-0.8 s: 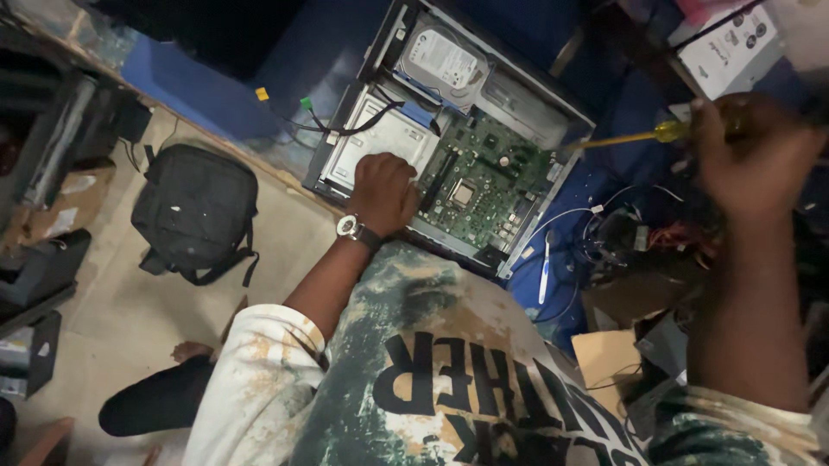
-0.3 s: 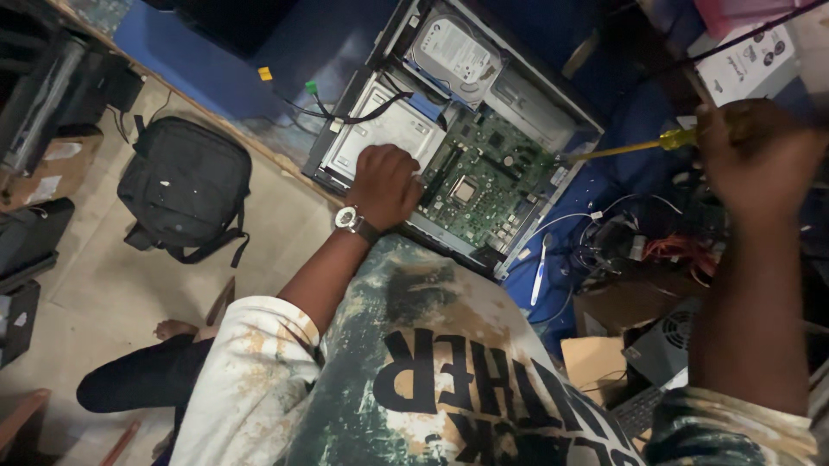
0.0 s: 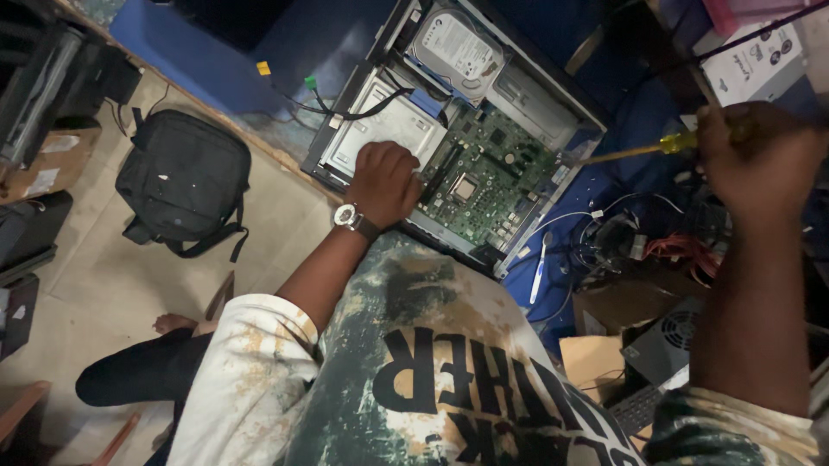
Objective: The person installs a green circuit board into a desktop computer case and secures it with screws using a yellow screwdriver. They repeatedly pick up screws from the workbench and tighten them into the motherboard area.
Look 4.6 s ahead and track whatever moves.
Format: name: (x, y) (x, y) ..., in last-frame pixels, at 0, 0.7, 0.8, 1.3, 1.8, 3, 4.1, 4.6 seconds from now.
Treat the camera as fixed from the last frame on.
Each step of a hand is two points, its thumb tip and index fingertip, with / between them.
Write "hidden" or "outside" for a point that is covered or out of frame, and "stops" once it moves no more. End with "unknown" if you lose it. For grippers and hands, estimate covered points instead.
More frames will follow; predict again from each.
yellow screwdriver: (670, 144) (662, 148) (664, 147) (663, 133) (667, 135) (658, 127) (648, 124) (655, 131)
right hand: (714, 125)/(719, 126) (693, 124)/(710, 134) (684, 124)/(705, 135) (692, 110)/(720, 96) (700, 106)/(719, 109) (683, 97)/(724, 108) (662, 109)/(686, 98) (664, 104)/(696, 103)

